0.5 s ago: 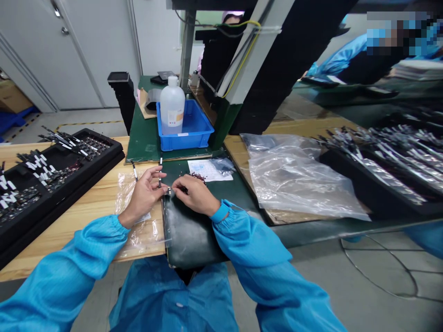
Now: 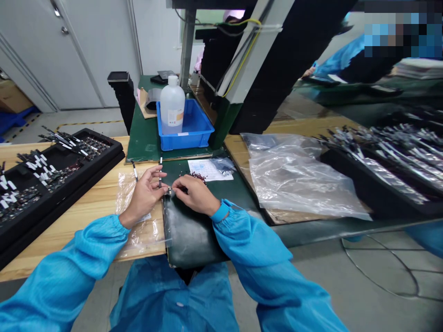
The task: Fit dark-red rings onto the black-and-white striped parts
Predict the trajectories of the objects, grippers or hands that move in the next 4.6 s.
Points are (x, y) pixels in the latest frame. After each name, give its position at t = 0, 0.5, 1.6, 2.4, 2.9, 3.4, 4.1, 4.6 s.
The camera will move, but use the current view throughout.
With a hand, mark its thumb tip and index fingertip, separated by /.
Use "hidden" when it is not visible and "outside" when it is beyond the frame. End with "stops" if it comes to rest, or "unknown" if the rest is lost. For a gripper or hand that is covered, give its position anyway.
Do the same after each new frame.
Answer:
black-and-white striped part: (161, 171) (159, 172) (164, 173) (152, 175) (150, 179) (148, 181) (40, 134) (43, 168)
left hand: (168, 188)/(162, 168) (169, 189)/(161, 167) (166, 186)/(167, 184) (168, 182)/(168, 182) (170, 189)/(172, 187) (170, 189)/(173, 191) (90, 156)/(71, 141) (63, 172)/(49, 167)
right hand: (175, 189)/(174, 192) (171, 190)/(170, 190) (172, 189)/(173, 188) (177, 181)/(175, 173) (178, 181)/(178, 172) (177, 182)/(175, 173) (184, 177)/(183, 169) (198, 166)/(193, 164)

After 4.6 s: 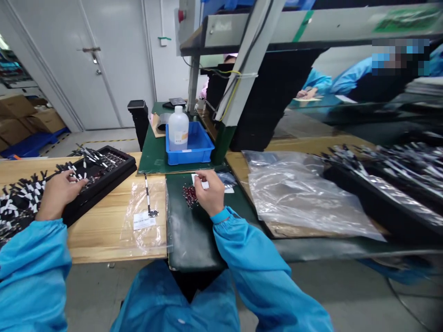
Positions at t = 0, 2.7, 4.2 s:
black-and-white striped part: (148, 199) (165, 182) (165, 182)
left hand: (90, 178)/(80, 173) (170, 193)/(163, 187) (173, 192)/(170, 191)
right hand: (198, 177)/(194, 175) (181, 189)/(175, 187) (178, 196)/(177, 178)

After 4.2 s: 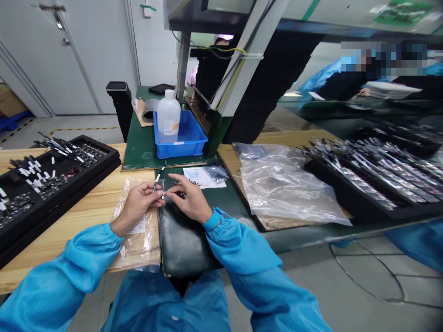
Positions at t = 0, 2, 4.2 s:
black-and-white striped part: (156, 182) (155, 182) (146, 183)

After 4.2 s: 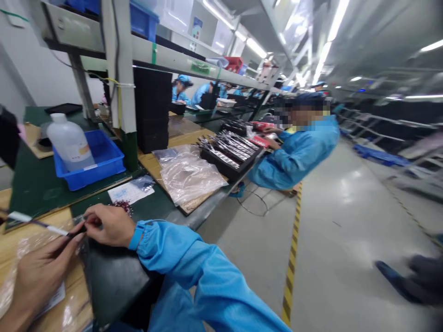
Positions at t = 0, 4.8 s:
right hand: (88, 224)/(86, 213) (103, 209)/(101, 207)

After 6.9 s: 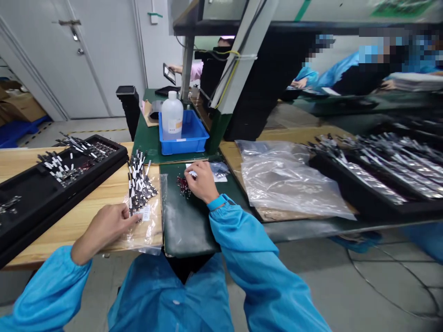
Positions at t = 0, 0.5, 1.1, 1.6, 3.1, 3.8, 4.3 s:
black-and-white striped part: hidden hidden (124, 178) (153, 172) (158, 172) stops
left hand: (140, 213)/(125, 222) (137, 218)/(126, 220) (132, 187)/(125, 189) (159, 179)/(161, 178) (164, 188)/(162, 176) stops
right hand: (187, 173)/(185, 175) (178, 183)/(179, 185) (184, 175)/(182, 178) (181, 175)/(179, 179) (172, 181)/(171, 185) (169, 184)/(169, 188) (169, 185)/(169, 188)

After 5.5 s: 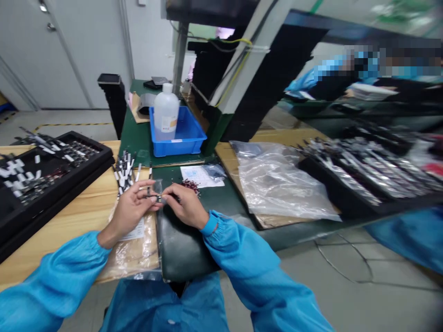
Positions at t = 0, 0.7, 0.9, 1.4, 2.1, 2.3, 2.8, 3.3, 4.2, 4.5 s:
black-and-white striped part: (150, 182) (145, 178) (148, 182) (150, 188) (140, 184) (140, 188) (137, 193) (137, 191) outside outside
right hand: (163, 195)/(161, 199) (159, 202)/(159, 200) (159, 202)/(160, 201) (161, 201)/(162, 202) (165, 196)/(163, 194) (165, 195)/(164, 190) (166, 195)/(167, 185) (167, 196)/(167, 188) (170, 191)/(169, 182) (174, 188)/(172, 181)

